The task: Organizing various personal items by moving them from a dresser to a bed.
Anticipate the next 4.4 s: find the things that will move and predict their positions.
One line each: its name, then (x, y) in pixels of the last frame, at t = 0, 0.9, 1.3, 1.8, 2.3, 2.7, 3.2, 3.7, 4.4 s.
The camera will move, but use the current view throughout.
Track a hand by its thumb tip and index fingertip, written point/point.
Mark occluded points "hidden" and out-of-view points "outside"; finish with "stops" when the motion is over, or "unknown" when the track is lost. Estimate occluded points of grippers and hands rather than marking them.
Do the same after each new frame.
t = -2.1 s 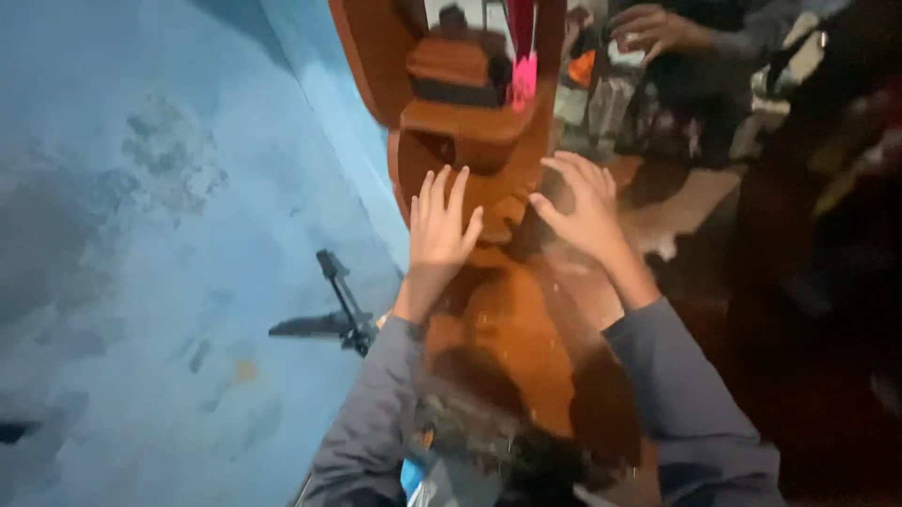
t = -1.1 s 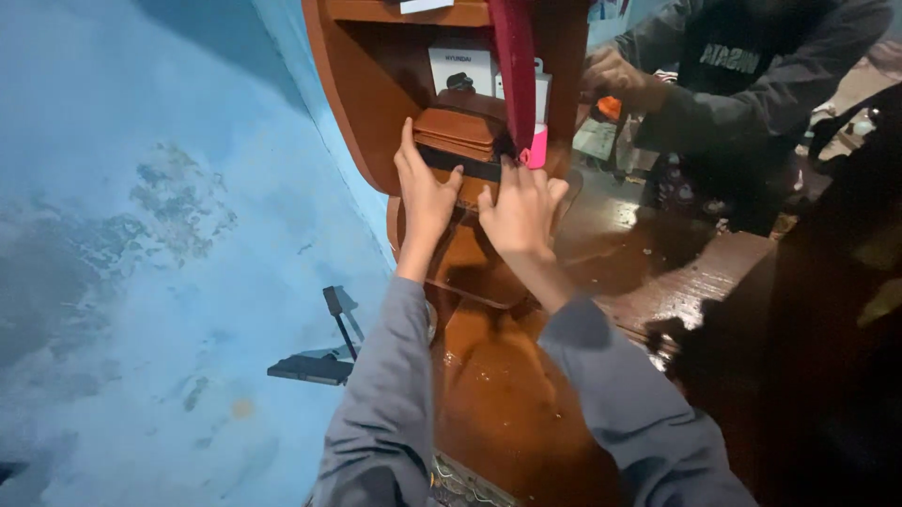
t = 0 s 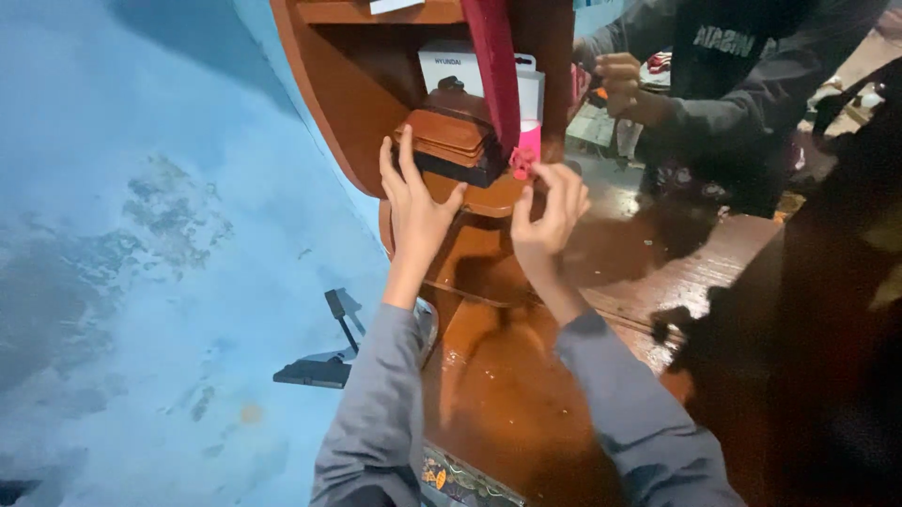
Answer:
white Hyundai earbuds box: (451, 75) (451, 75) (451, 75) (451, 75) (451, 75) (451, 75) (461, 76) (453, 84) (426, 70)
small white box with hang tab: (523, 90) (523, 90) (523, 90) (523, 90) (523, 90) (523, 90) (533, 71) (578, 60) (598, 88)
small red trinket: (521, 165) (532, 163) hidden hidden hidden hidden hidden (649, 354) (649, 354)
left hand: (461, 186)/(399, 127) (435, 180)/(406, 100) (433, 177)/(399, 101) (437, 176)/(395, 106) (438, 178)/(400, 112) (402, 144)/(419, 90) (437, 89)/(439, 71) (432, 86)/(431, 76) (386, 100)/(393, 57)
right hand: (521, 193)/(529, 167) (517, 170)/(548, 131) (524, 156)/(544, 119) (519, 150)/(549, 123) (539, 107)/(554, 75) (531, 88)/(535, 51) (540, 74)/(550, 37) (601, 59)/(616, 41) (622, 91)/(633, 62)

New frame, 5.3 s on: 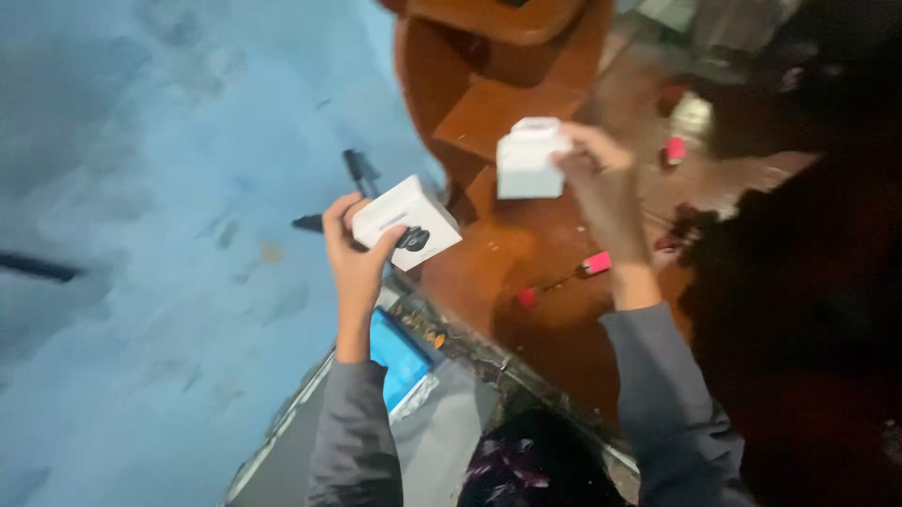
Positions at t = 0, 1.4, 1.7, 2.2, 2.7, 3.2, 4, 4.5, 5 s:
white Hyundai earbuds box: (407, 224) outside outside outside outside outside outside stops
small white box with hang tab: (531, 161) outside outside outside outside outside outside stops
left hand: (396, 230)/(351, 200) outside outside outside outside outside outside outside outside
right hand: (556, 153)/(555, 130) outside outside outside outside outside outside unknown

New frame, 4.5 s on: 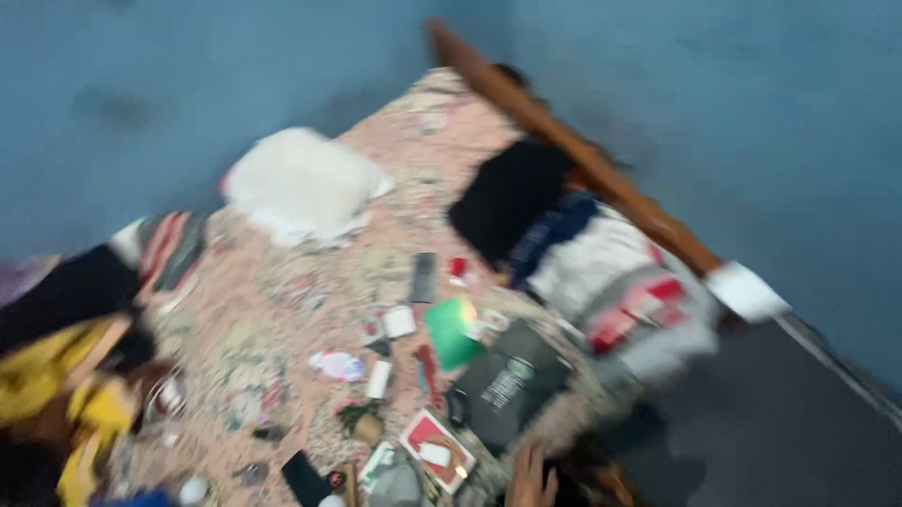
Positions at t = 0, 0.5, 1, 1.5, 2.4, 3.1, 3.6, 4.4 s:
left hand: (548, 469)/(542, 441) outside outside unknown

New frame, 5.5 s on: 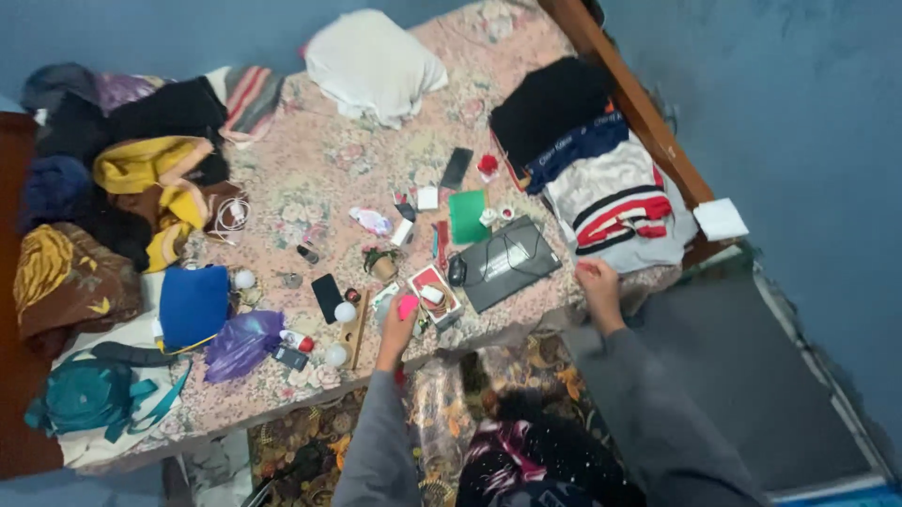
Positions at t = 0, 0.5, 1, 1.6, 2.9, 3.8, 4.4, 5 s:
artificial rose in pink pot: (407, 304) (410, 269) (397, 212) (393, 167) (399, 140) hidden hidden hidden
small red trinket: (585, 269) (552, 237) (446, 186) (416, 168) (407, 159) hidden hidden hidden
left hand: (416, 310)/(404, 296) (417, 273)/(407, 261) (406, 219)/(398, 214) (401, 171)/(392, 168) (450, 246)/(438, 225) outside outside outside
right hand: (576, 271)/(576, 265) (550, 246)/(550, 240) (452, 205)/(450, 200) (427, 177)/(425, 178) (558, 256)/(566, 244) outside outside unknown

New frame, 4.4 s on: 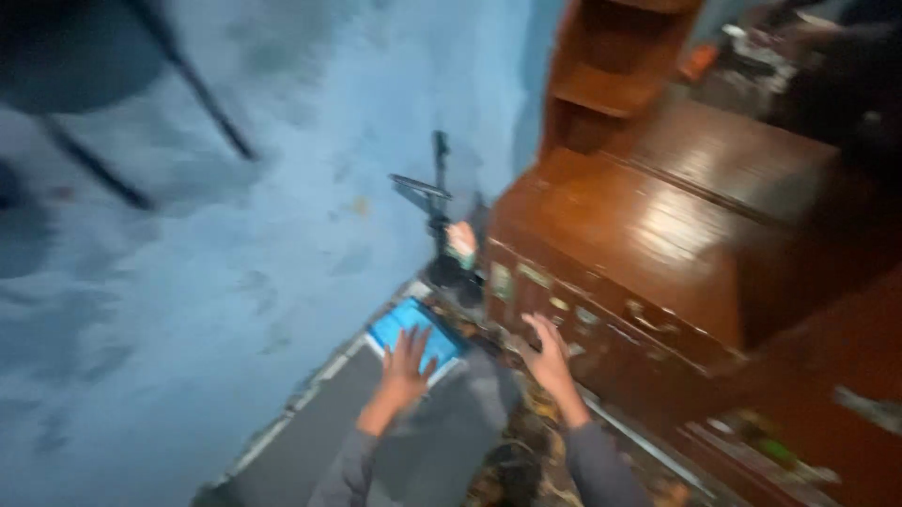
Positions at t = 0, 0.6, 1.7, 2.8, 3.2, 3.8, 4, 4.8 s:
brown wallet stacked on black case: hidden outside outside (625, 89) (565, 204) (520, 330) (482, 386) outside
left hand: (439, 363)/(430, 328) (504, 239)/(501, 211) (612, 49)/(599, 15) (593, 98)/(564, 98) (541, 207)/(518, 198) (502, 348)/(471, 346) (468, 403)/(438, 407) outside
right hand: (518, 340)/(527, 315) (631, 191)/(650, 169) outside (624, 136)/(649, 72) (588, 208)/(588, 190) (539, 325)/(528, 304) (494, 368)/(487, 345) outside

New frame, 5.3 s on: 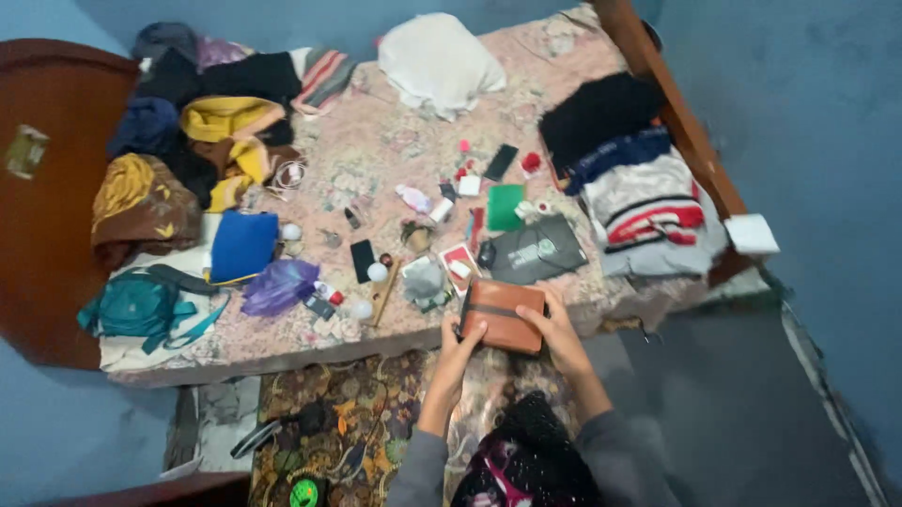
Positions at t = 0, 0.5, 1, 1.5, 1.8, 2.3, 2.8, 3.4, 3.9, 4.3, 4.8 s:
brown wallet stacked on black case: (503, 315) (437, 202) (418, 134) (417, 153) (424, 164) (428, 172) (425, 173) (425, 173) (425, 173) hidden hidden
left hand: (481, 327)/(469, 322) (418, 209)/(404, 202) (400, 136)/(390, 137) (407, 157)/(395, 158) (417, 171)/(404, 173) (425, 182)/(410, 178) (462, 154)/(460, 135) (594, 203)/(602, 177) (693, 250)/(727, 217) (761, 262)/(801, 234) (774, 276)/(804, 259)
right hand: (521, 307)/(525, 291) (450, 196)/(454, 181) (426, 124)/(433, 106) (428, 141)/(434, 134) (432, 153)/(436, 146) (441, 162)/(443, 154) (495, 157)/(498, 145) (689, 262)/(708, 248) (759, 308)/(786, 300) (789, 293)/(818, 282) (784, 283)/(804, 278)

